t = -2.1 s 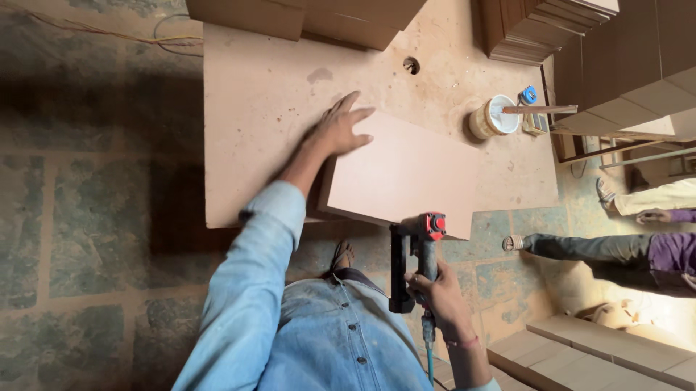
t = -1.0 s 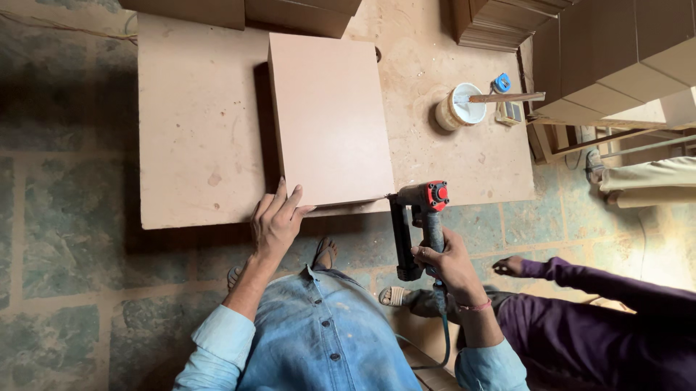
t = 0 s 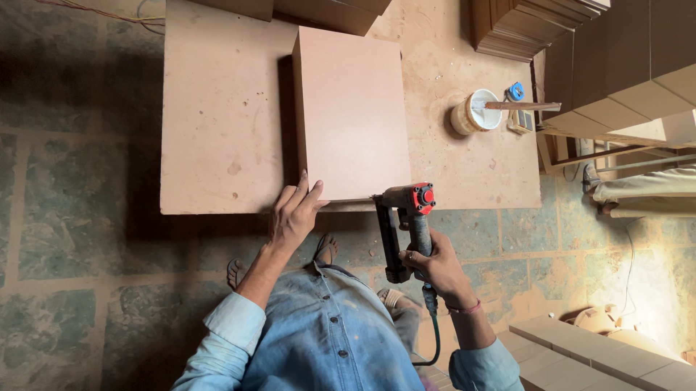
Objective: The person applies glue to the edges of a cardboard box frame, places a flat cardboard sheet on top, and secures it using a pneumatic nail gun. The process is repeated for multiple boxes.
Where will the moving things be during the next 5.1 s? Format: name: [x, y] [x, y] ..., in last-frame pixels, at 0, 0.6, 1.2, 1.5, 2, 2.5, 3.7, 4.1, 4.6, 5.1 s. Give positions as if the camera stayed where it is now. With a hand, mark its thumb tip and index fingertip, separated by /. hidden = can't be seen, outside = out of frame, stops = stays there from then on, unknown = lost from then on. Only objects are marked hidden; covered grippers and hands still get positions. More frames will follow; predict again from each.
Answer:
closed cardboard box: [351, 115] [353, 114] [356, 112] [356, 111] [357, 119] [338, 137] [347, 144] stops
pneumatic nail gun: [408, 226] [356, 220] [340, 214] [339, 213] [382, 230] [462, 224] [440, 238] [412, 237] [361, 231] [326, 227]
left hand: [324, 201]/[319, 182] [316, 198]/[324, 183] [298, 208]/[322, 184] [297, 206]/[324, 183] [332, 74]/[333, 41] [277, 179]/[261, 142] [283, 192]/[273, 172] [283, 192]/[274, 174] [281, 193]/[277, 176] [277, 190]/[281, 177]
right hand: [402, 255]/[400, 231] [371, 252]/[370, 228] [359, 251]/[359, 226] [360, 251]/[359, 228] [373, 262]/[380, 256] [428, 243]/[431, 225] [417, 263]/[421, 254] [399, 264]/[401, 241] [368, 260]/[368, 234] [346, 255]/[349, 234]

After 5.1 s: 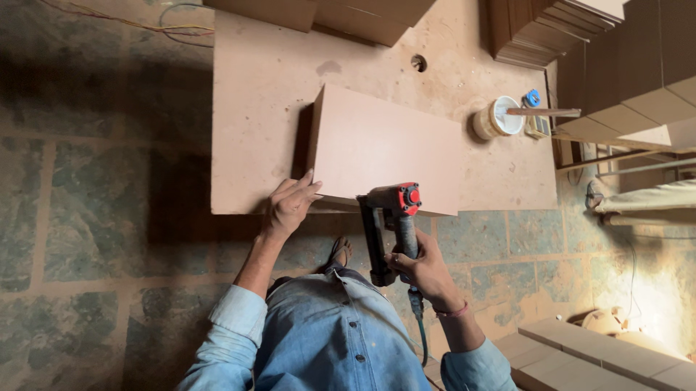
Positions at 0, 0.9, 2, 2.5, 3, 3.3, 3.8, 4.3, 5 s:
closed cardboard box: [385, 150] [381, 148] [392, 199] [478, 15] outside outside outside outside outside
pneumatic nail gun: [393, 228] [364, 217] [522, 185] [519, 160] stops
open cardboard box frame: hidden hidden hidden hidden hidden outside outside outside [442, 117]
left hand: [314, 194]/[319, 182] [316, 189]/[323, 180] [332, 250]/[301, 233] [418, 143]/[403, 164] outside outside outside outside [322, 146]/[308, 108]
right hand: [388, 256]/[388, 236] [371, 248]/[371, 230] [494, 187]/[483, 182] unknown

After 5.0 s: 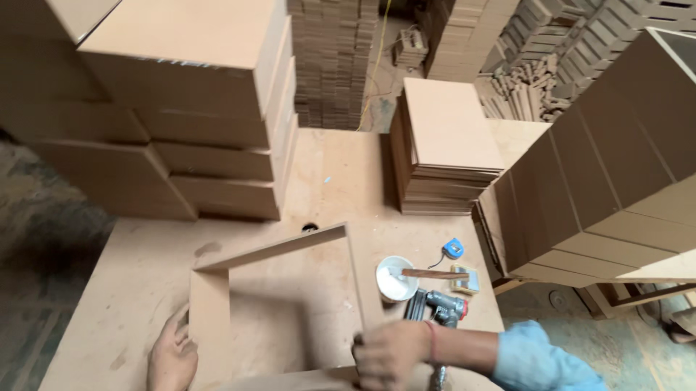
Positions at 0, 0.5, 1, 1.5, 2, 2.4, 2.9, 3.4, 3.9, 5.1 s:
open cardboard box frame: [277, 310] [259, 315] [248, 320] [246, 328] [237, 327] [190, 333] [218, 329] [218, 329] [207, 332] [229, 337]
wooden glue spreader stick: [433, 274] [433, 274] [408, 289] [395, 299] [386, 328] [403, 349] [339, 342] [303, 355] outside outside
left hand: [196, 338]/[188, 303] [188, 355]/[176, 330] [171, 349]/[160, 319] [164, 343]/[162, 309] [156, 327]/[160, 295] [158, 305]/[151, 281] outside/[177, 384] outside [190, 388]/[176, 357] [153, 377]/[177, 334]
right hand: [361, 372]/[377, 365] [413, 266]/[410, 240] [425, 291]/[429, 293] [428, 298]/[431, 299] [421, 323]/[420, 334] [435, 353]/[429, 354] [356, 336]/[352, 324] [342, 349]/[325, 332] outside outside

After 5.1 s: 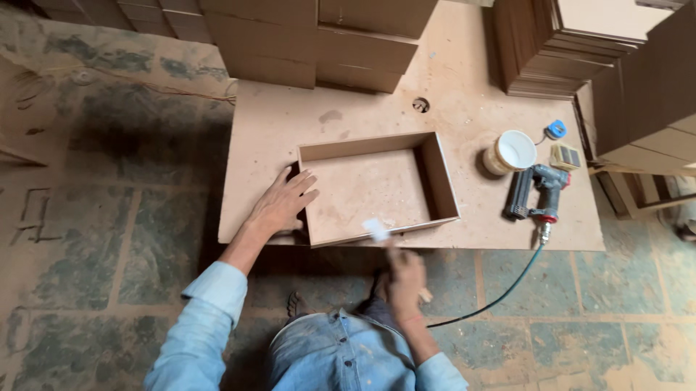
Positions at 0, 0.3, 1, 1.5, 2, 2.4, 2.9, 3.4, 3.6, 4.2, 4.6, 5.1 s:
open cardboard box frame: [376, 188] [372, 186] [356, 186] [358, 181] [379, 186] [375, 185] [375, 185] [382, 190] [378, 181] [359, 183] [358, 181] [366, 175]
wooden glue spreader stick: [391, 250] [361, 261] [388, 284] [387, 286] [447, 244] [422, 241] [380, 243] [538, 213] [540, 164] [553, 151] stops
flat cardboard sheet: [609, 15] [609, 15] [609, 15] [609, 15] [609, 15] [609, 15] [609, 15] [609, 15] [609, 15] outside outside outside
left hand: [299, 224]/[316, 189] [299, 227]/[303, 207] [318, 217]/[322, 210] [323, 228]/[321, 199] [371, 226]/[360, 219] [285, 225]/[279, 216] [268, 218]/[272, 195] [303, 224]/[322, 196] [346, 255]/[347, 225] [377, 259]/[368, 246] [374, 254]/[366, 244] [371, 244]/[366, 240]
right hand: [387, 268]/[383, 237] [368, 278]/[360, 253] [397, 286]/[387, 267] [387, 295]/[377, 285] [432, 260]/[437, 237] [415, 262]/[421, 234] [381, 260]/[375, 236] [525, 223]/[528, 208] [530, 174]/[525, 169] [555, 61]/[561, 32] [553, 53]/[555, 46] [593, 35]/[595, 36]

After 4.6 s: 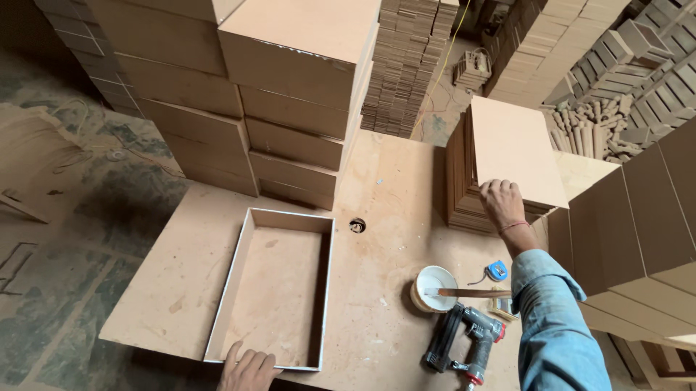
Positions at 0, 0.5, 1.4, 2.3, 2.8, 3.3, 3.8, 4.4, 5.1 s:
open cardboard box frame: [274, 287] [276, 283] [272, 351] [272, 351] [272, 351] [272, 351] [274, 346] stops
flat cardboard sheet: [515, 150] [499, 161] [135, 385] [160, 332] [177, 320] [184, 310] [205, 294] [225, 282] [260, 271]
left hand: [278, 372]/[271, 358] [268, 361]/[262, 354] outside/[214, 346] [244, 345]/[224, 301] [243, 341]/[224, 298] [244, 342]/[228, 300] [238, 339]/[230, 311] [235, 338]/[231, 316] [234, 338]/[230, 320]
right hand: [492, 190]/[494, 184] [512, 182]/[516, 183] outside/[363, 383] [307, 355]/[334, 315] [304, 348]/[332, 309] [305, 349]/[333, 313] [325, 351]/[330, 334] [338, 360]/[336, 339] [445, 341]/[456, 341]

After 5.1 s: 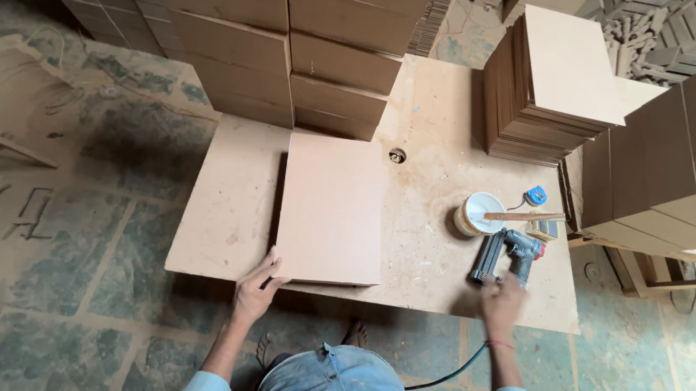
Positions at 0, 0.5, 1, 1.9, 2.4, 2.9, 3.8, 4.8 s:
pneumatic nail gun: [509, 256] [510, 278] [424, 309] [387, 308] [361, 304] [328, 295] [318, 293] [436, 300]
open cardboard box frame: [326, 283] [333, 284] [326, 273] [288, 190] [289, 193] [291, 196] [296, 190] [324, 284]
flat cardboard sheet: [331, 209] [341, 209] [333, 200] [329, 200] [331, 200] [332, 198] [336, 196] [338, 234]
left hand: [284, 277]/[278, 260] [292, 273]/[286, 256] [294, 268]/[287, 250] [296, 269]/[290, 252] [294, 269]/[292, 252] [294, 268]/[296, 252] [285, 275]/[301, 252] [274, 268]/[267, 248]
right hand: [483, 277]/[494, 277] [506, 285]/[506, 286] [421, 320]/[425, 330] [376, 318]/[382, 321] [351, 316]/[358, 315] [316, 307]/[325, 305] [305, 309]/[316, 307] [423, 308]/[428, 315]

